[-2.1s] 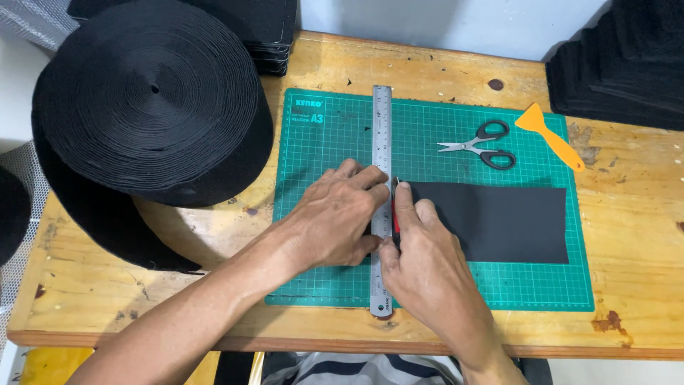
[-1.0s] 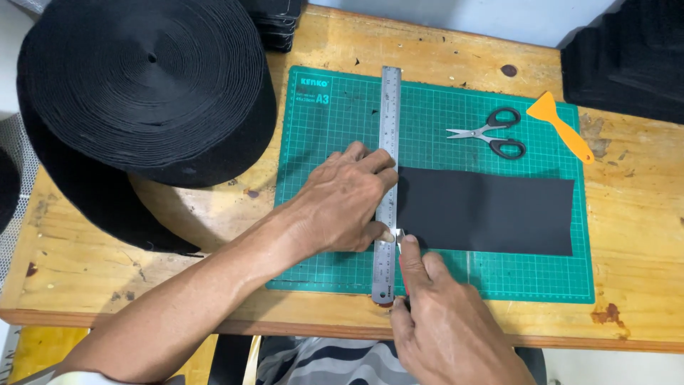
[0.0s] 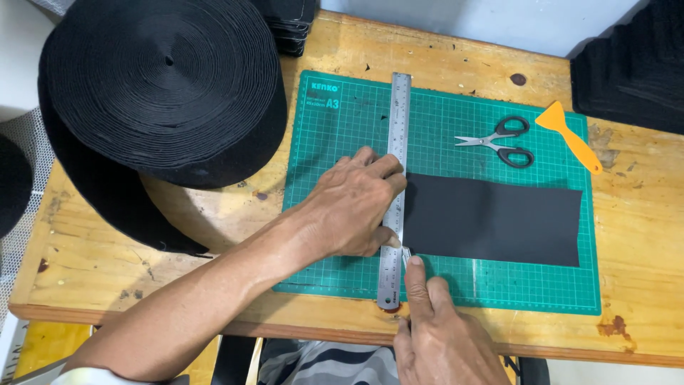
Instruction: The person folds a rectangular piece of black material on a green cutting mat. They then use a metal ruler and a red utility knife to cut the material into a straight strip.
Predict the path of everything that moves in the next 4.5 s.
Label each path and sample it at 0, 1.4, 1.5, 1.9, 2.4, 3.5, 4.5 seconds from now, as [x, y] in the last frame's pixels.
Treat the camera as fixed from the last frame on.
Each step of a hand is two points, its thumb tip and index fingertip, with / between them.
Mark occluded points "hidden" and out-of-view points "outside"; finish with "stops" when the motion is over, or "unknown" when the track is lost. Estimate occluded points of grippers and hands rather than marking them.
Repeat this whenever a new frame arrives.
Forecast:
red utility knife: [409, 284] [411, 209] [409, 210] [409, 225] [409, 279] [417, 207] [595, 209]
right hand: [400, 322]/[416, 259] [402, 232]/[422, 177] [401, 232]/[419, 177] [404, 248]/[414, 194] [398, 318]/[413, 253] [411, 226]/[427, 174] [565, 225]/[592, 232]

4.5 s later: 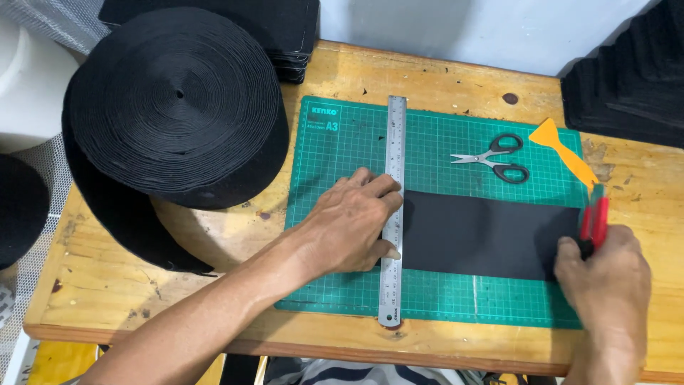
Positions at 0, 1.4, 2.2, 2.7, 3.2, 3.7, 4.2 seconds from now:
red utility knife: [594, 221] [426, 261] [407, 287] [416, 304] [611, 274] [606, 270] [436, 283]
rectangular black material strip: [491, 236] [497, 249] stops
right hand: [566, 238]/[594, 244] [416, 284]/[425, 232] [399, 333]/[410, 277] [414, 352]/[420, 290] [568, 281]/[602, 298] [570, 284]/[599, 289] [443, 306]/[451, 256]

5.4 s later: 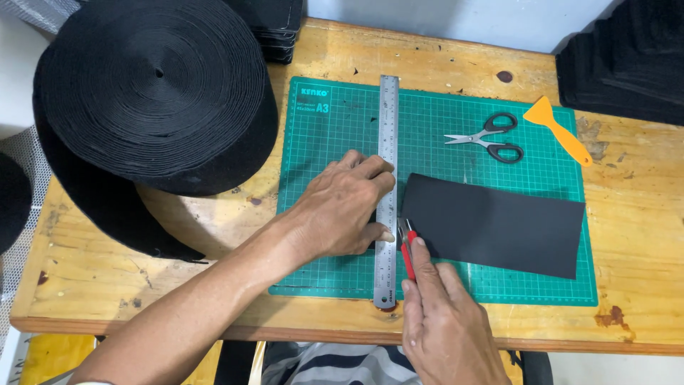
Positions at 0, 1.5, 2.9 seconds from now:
red utility knife: [409, 257] [472, 286] [615, 236]
rectangular black material strip: [492, 226] [492, 226] [505, 203]
left hand: [390, 243]/[387, 192] [388, 242]/[387, 192] [363, 200]/[354, 149]
right hand: [406, 286]/[415, 236] [481, 322]/[491, 264] [574, 237]/[601, 246]

